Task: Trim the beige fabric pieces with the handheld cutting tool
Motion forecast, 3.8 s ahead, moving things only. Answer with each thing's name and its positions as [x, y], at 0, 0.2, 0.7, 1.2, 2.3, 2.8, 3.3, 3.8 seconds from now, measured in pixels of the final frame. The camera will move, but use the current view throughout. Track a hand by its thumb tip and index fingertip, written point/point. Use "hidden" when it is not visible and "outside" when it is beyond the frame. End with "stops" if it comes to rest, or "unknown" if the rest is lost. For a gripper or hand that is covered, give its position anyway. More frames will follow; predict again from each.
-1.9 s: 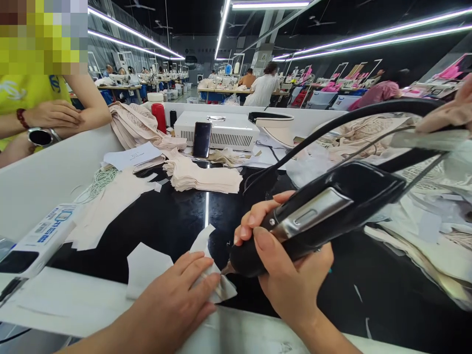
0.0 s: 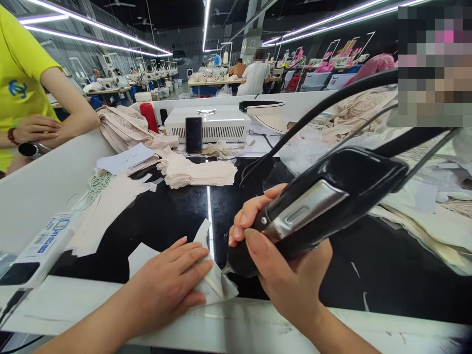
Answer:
black handheld cutting tool: [316, 211] [313, 210] [319, 203] [292, 197] [287, 197] [298, 196] [280, 185] [270, 179]
beige fabric piece: [188, 267] [188, 267] [189, 269] [190, 271] [196, 287] stops
left hand: [207, 295]/[213, 266] [203, 292]/[212, 267] [201, 290]/[217, 273] [204, 290]/[219, 272] [206, 262]/[215, 258] [194, 267]/[208, 261] stops
right hand: [235, 223]/[271, 209] [235, 223]/[270, 206] [238, 212]/[272, 194] [228, 204]/[255, 191] [225, 206]/[251, 197] [228, 205]/[254, 189] [217, 197]/[239, 188] [213, 190]/[236, 176]

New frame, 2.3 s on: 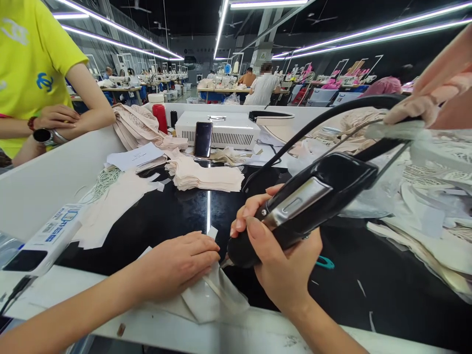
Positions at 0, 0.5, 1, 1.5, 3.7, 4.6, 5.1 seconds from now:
black handheld cutting tool: [302, 208] [309, 207] [284, 195] [275, 189] [311, 165] stops
beige fabric piece: [199, 290] [199, 288] [198, 289] [197, 288] [196, 240] [207, 167] [200, 169]
left hand: [211, 266]/[220, 263] [198, 270]/[212, 265] [199, 272]/[214, 267] [198, 270]/[213, 265] [177, 203]/[187, 222] [191, 153]/[188, 153] [156, 164]/[153, 161]
right hand: [241, 212]/[267, 205] [246, 211]/[272, 198] [233, 202]/[255, 195] [228, 195]/[252, 183] [185, 204]/[190, 219] [225, 159]/[227, 160] [216, 171]/[215, 169]

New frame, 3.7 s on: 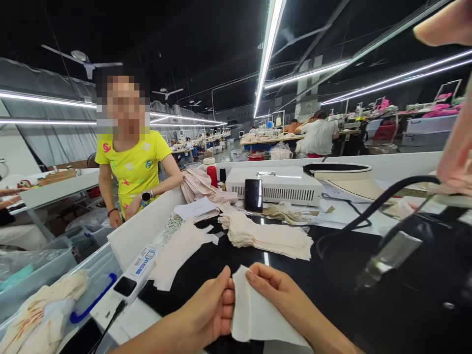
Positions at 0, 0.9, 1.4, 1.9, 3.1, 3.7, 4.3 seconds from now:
beige fabric piece: [258, 315] [260, 226] [253, 228] [265, 233] stops
beige fabric piece: [181, 248] [181, 248] [181, 248] [180, 249] [188, 263] [194, 272] [197, 299]
left hand: [233, 264]/[243, 290] [241, 210]/[238, 208] [208, 217]/[205, 214] [188, 233]/[185, 229] [187, 246]/[182, 254] [210, 263]/[205, 264] [219, 275]/[216, 279]
right hand: [243, 266]/[247, 287] [281, 221]/[283, 221] [271, 233]/[269, 230] [262, 246]/[258, 246] [234, 283]/[229, 288] [227, 274]/[222, 277] [220, 276]/[215, 282]

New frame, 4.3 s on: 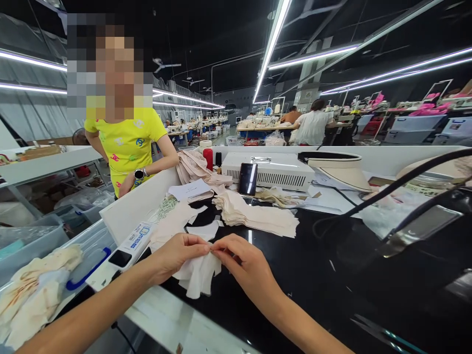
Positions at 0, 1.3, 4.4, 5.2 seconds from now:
black handheld cutting tool: [420, 236] [420, 236] [397, 243] [346, 223]
beige fabric piece: [199, 268] [197, 285] [234, 305] [237, 305]
left hand: [215, 249]/[210, 252] [212, 258]/[208, 262] [234, 279]/[239, 280] [239, 278]/[237, 281]
right hand: [215, 249]/[210, 255] [225, 236]/[229, 255] [373, 276]/[405, 236] [291, 234]/[307, 216]

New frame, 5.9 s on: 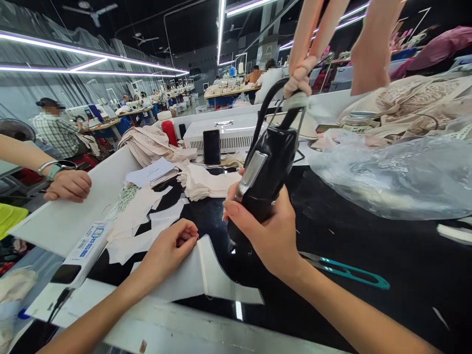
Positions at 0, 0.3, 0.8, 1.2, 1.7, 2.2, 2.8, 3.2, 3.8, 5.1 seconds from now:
black handheld cutting tool: [262, 182] [252, 178] [247, 172] [252, 177] [254, 177] [255, 178] [255, 181] [254, 182] [255, 179] [248, 184]
beige fabric piece: [193, 275] [191, 271] [197, 290] [199, 292] [199, 291] [199, 294] [199, 295] [197, 297] [197, 299] [197, 301]
left hand: [194, 237]/[197, 238] [182, 230]/[187, 229] [216, 278]/[225, 276] [219, 280]/[228, 279] [222, 267]/[225, 270] [222, 270]/[225, 277] [223, 271]/[226, 275] [219, 277]/[224, 269] [214, 279]/[223, 267] [211, 278]/[222, 265]
right hand: [221, 200]/[239, 190] [215, 195]/[231, 186] [211, 188]/[227, 176] [218, 192]/[232, 178] [219, 192]/[233, 180] [222, 193]/[233, 183] [218, 199]/[232, 188] [215, 201]/[230, 187] [217, 199]/[230, 190] [211, 200]/[226, 186]

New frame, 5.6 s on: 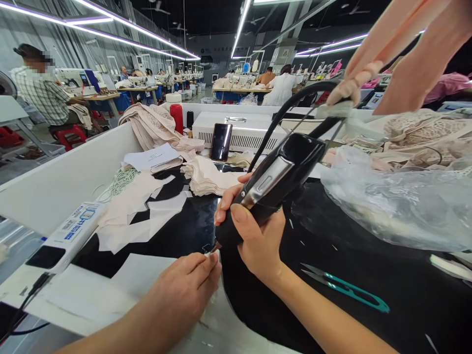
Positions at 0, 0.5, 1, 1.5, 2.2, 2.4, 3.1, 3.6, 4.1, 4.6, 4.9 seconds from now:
black handheld cutting tool: [271, 189] [290, 182] [387, 214] [372, 221] [360, 220] [354, 219] [360, 216] [362, 220] [379, 233] [372, 232] [393, 235]
beige fabric piece: [192, 300] [187, 299] [168, 266] [167, 264] stops
left hand: [213, 274]/[220, 263] [204, 271]/[218, 261] [215, 292]/[226, 280] [231, 315]/[233, 290] [230, 308]/[229, 284] [228, 304]/[229, 281] [222, 301]/[228, 283] [220, 300]/[227, 282] [223, 301]/[230, 282] [213, 279]/[222, 276] [211, 276]/[222, 279]
right hand: [226, 202]/[241, 194] [236, 196]/[257, 183] [300, 237]/[307, 202] [298, 248]/[299, 223] [285, 238]/[300, 224] [277, 238]/[296, 224] [280, 235]/[297, 219] [283, 239]/[298, 220] [300, 255]/[300, 213] [285, 247]/[299, 214] [301, 250]/[309, 213]

